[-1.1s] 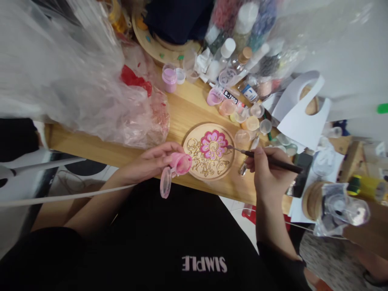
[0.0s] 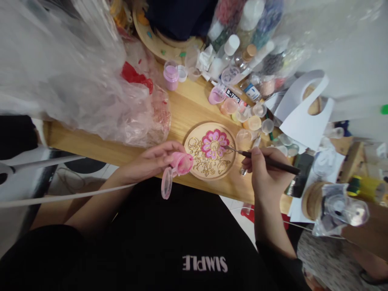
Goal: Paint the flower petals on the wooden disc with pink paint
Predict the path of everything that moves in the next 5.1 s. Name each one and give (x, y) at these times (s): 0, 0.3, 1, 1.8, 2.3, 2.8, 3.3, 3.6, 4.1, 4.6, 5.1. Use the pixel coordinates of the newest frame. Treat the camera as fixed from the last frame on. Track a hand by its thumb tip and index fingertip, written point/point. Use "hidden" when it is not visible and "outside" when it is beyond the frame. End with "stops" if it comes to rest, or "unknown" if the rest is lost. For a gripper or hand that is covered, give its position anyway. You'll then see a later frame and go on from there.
small pink paint pot with flip lid: (182, 163) (182, 163) (182, 164) (182, 163) (181, 163) (181, 162) (182, 159) (210, 131) (209, 111) stops
palette knife with dark handle: (262, 158) (261, 158) (260, 158) (264, 159) (261, 158) (263, 159) (296, 170) (299, 178) (268, 168) (263, 164) (264, 164)
left hand: (179, 156)/(181, 157) (179, 156)/(181, 156) (179, 156)/(181, 157) (178, 156)/(182, 157) (176, 156)/(183, 157) (177, 157)/(180, 155) (182, 158)/(183, 151) (215, 124)/(199, 127) (222, 90)/(206, 107) (215, 88)/(206, 109) (219, 87)/(209, 109)
right hand: (252, 145)/(249, 155) (251, 144)/(248, 155) (250, 144)/(247, 155) (255, 145)/(251, 156) (250, 144)/(247, 155) (253, 146)/(248, 157) (297, 154)/(280, 164) (314, 169)/(288, 172) (261, 156)/(257, 162) (254, 152)/(251, 158) (254, 150)/(252, 157)

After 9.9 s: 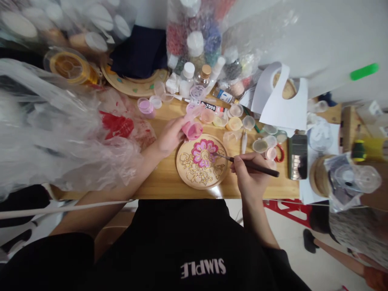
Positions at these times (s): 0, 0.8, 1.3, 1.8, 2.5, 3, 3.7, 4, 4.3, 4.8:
left hand: (194, 106)/(187, 129) (193, 104)/(189, 129) (194, 106)/(190, 129) (193, 111)/(189, 126) (194, 107)/(190, 126) (194, 106)/(190, 126) (193, 112)/(191, 130) (192, 113)/(190, 128) (192, 111)/(187, 127) (189, 112)/(183, 128)
right hand: (234, 156)/(236, 162) (235, 156)/(237, 162) (233, 156)/(236, 161) (238, 155)/(240, 162) (234, 156)/(236, 161) (235, 155)/(237, 162) (234, 157)/(235, 162) (236, 156)/(238, 162) (241, 153)/(243, 159) (239, 154)/(240, 161)

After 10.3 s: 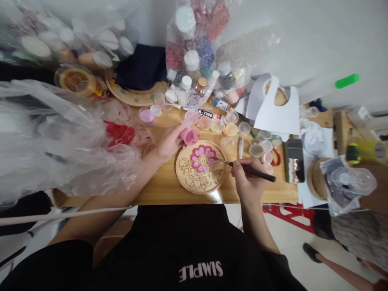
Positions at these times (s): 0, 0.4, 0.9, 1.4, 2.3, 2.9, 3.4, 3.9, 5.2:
palette knife with dark handle: (244, 168) (247, 167) (248, 166) (247, 167) (246, 168) (247, 167) (247, 166) (248, 166) (253, 167)
right hand: (233, 161)/(235, 166) (235, 159)/(237, 165) (237, 157)/(239, 164) (236, 159)/(238, 164) (234, 160)/(236, 166) (235, 160)/(237, 166) (236, 158)/(239, 164) (236, 158)/(239, 164) (244, 159)/(246, 165)

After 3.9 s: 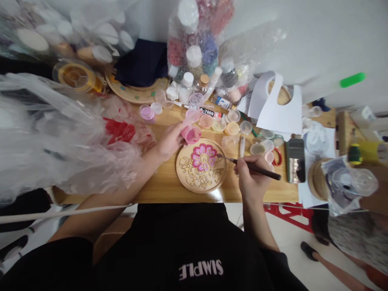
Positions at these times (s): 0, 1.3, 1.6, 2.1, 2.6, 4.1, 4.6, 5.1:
small pink paint pot with flip lid: (192, 134) (189, 133) (187, 132) (188, 130) (184, 131) (187, 134) stops
palette knife with dark handle: (249, 166) (255, 166) (261, 176) (240, 189) (246, 180) (254, 152) (252, 150) (252, 146)
left hand: (192, 117)/(188, 132) (189, 115)/(187, 129) (188, 107)/(186, 131) (186, 112)/(189, 135) (180, 115)/(191, 136) (187, 116)/(186, 129) stops
right hand: (237, 157)/(240, 164) (245, 158)/(247, 165) (257, 168)/(255, 175) (244, 185)/(239, 187) (250, 176)/(246, 168) (254, 146)/(248, 134) (252, 144)/(246, 133) (251, 139)/(249, 134)

